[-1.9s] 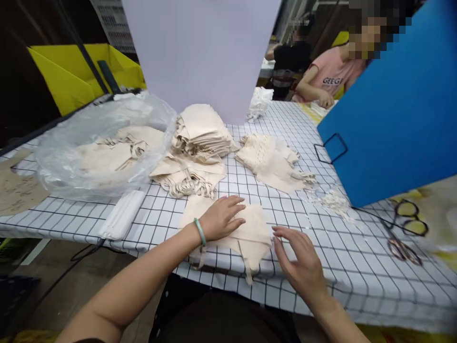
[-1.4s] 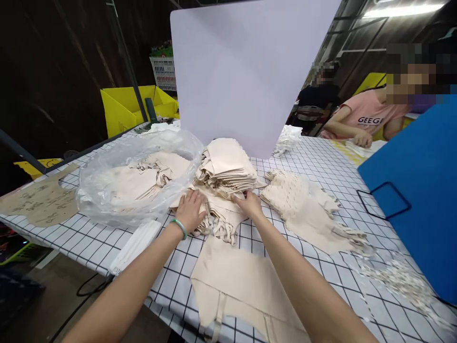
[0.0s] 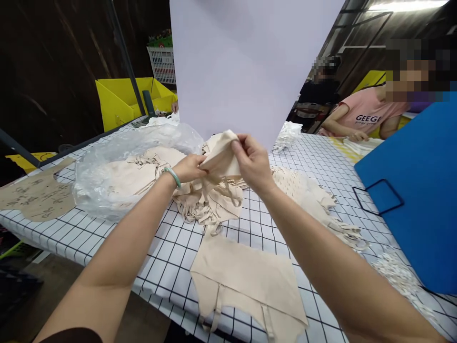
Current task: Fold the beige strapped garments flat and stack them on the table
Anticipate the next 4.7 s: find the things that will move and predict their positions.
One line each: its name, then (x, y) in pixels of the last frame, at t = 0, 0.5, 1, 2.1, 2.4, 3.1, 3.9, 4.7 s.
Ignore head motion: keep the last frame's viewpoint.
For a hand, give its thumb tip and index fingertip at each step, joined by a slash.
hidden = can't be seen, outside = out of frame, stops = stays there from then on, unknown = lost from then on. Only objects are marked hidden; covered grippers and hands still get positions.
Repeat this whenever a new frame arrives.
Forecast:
beige strapped garment: (223, 164) hidden outside (264, 307) (263, 299) (264, 299) hidden outside
left hand: (206, 174)/(211, 171) (206, 187)/(210, 165) (210, 273)/(210, 239) (199, 259)/(208, 240) (209, 253)/(208, 238) (213, 245)/(203, 243) outside (243, 256)/(235, 244)
right hand: (233, 142)/(229, 144) (418, 124)/(401, 119) (298, 293)/(295, 277) (293, 278)/(293, 262) (292, 275)/(291, 260) (282, 267)/(291, 272) unknown

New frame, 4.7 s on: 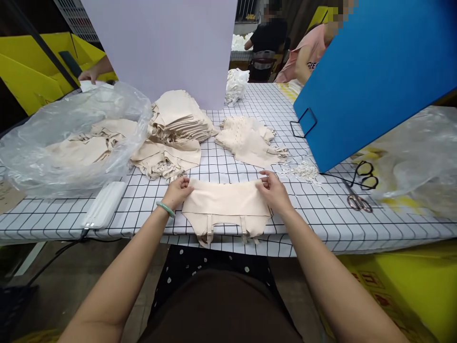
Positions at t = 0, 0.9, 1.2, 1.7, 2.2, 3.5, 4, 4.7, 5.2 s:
beige strapped garment: (226, 205) (221, 204) (214, 200) (193, 189) (193, 189) hidden hidden hidden hidden
beige strapped garment: hidden hidden hidden (158, 139) (96, 66) (224, 200) (221, 198) (209, 193) (197, 197)
left hand: (197, 188)/(192, 184) (208, 202)/(208, 187) (210, 203)/(205, 185) (179, 162)/(180, 154) (148, 135)/(152, 129) (193, 184)/(194, 170) (195, 182)/(199, 173) (207, 183)/(205, 171) (164, 143)/(166, 131)
right hand: (259, 184)/(261, 174) (247, 195)/(252, 182) (238, 200)/(243, 185) (186, 145)/(189, 147) (161, 45)/(168, 47) (260, 189)/(263, 185) (258, 187)/(259, 179) (222, 169)/(223, 163) (175, 138)/(173, 138)

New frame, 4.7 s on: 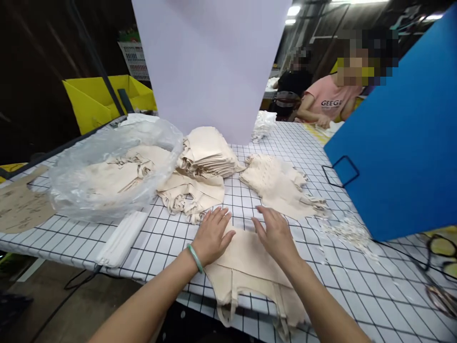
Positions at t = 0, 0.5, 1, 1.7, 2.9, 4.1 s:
beige strapped garment: (248, 267) (232, 268) (232, 268) hidden hidden hidden
beige strapped garment: hidden (196, 189) (188, 162) (269, 293) (257, 264) (253, 266)
left hand: (234, 232)/(232, 216) (194, 182)/(199, 170) (183, 179)/(184, 177) (225, 252)/(222, 252) (236, 250)/(235, 228) (193, 184)/(197, 178)
right hand: (252, 218)/(251, 209) (206, 177)/(203, 176) (218, 109)/(216, 108) (325, 265)/(326, 262) (276, 254)/(279, 234) (230, 143)/(231, 146)

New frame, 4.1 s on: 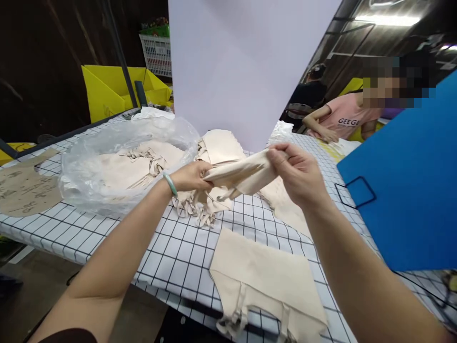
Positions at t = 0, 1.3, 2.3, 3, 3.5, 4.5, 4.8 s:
beige strapped garment: (241, 174) outside (267, 278) (269, 277) (277, 275) (273, 284) (281, 292)
left hand: (214, 187)/(217, 181) outside (234, 241)/(229, 228) (249, 254)/(252, 237) (245, 280)/(254, 276) outside (274, 283)/(278, 267)

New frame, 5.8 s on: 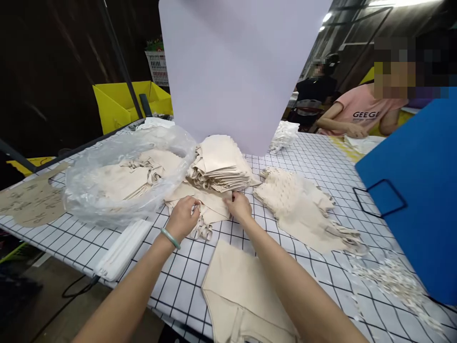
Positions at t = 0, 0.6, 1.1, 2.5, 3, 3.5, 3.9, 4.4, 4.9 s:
beige strapped garment: (211, 205) (222, 186) (404, 324) (267, 214) (354, 192) outside (264, 308) (264, 301) (264, 293)
left hand: (197, 208)/(201, 207) (202, 197)/(205, 191) (227, 273)/(234, 222) (237, 199)/(238, 197) (272, 198)/(271, 194) (233, 336)/(223, 294) (227, 269)/(223, 255) (225, 251)/(224, 240) (244, 283)/(243, 251)
right hand: (226, 197)/(228, 198) (239, 154)/(235, 153) unknown

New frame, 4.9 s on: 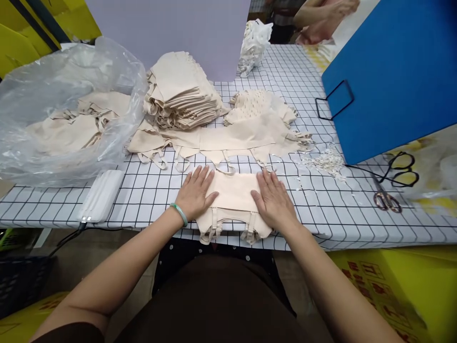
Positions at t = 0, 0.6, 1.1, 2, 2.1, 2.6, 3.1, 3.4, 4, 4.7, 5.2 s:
beige strapped garment: (230, 141) (235, 136) (243, 132) hidden hidden (238, 233) (233, 207) (236, 200) (229, 189) (160, 186) (160, 186)
beige strapped garment: hidden hidden hidden hidden hidden (169, 143) (169, 143) (169, 143) (169, 143) (171, 148) (158, 99)
left hand: (217, 194)/(214, 174) (202, 134)/(203, 130) (228, 131)/(233, 122) (188, 125)/(187, 122) (180, 159)/(184, 151) (203, 197)/(196, 187) (198, 177)/(194, 168) (196, 175)/(197, 167) (220, 191)/(217, 172) (168, 149)/(172, 141) (152, 133)/(157, 127)
right hand: (252, 192)/(256, 174) (263, 124)/(266, 124) (259, 123)/(264, 124) outside outside (271, 196)/(272, 188) (271, 181)/(271, 175) (272, 178)/(272, 172) (250, 186)/(254, 172) (189, 137)/(192, 138) (168, 40)/(167, 33)

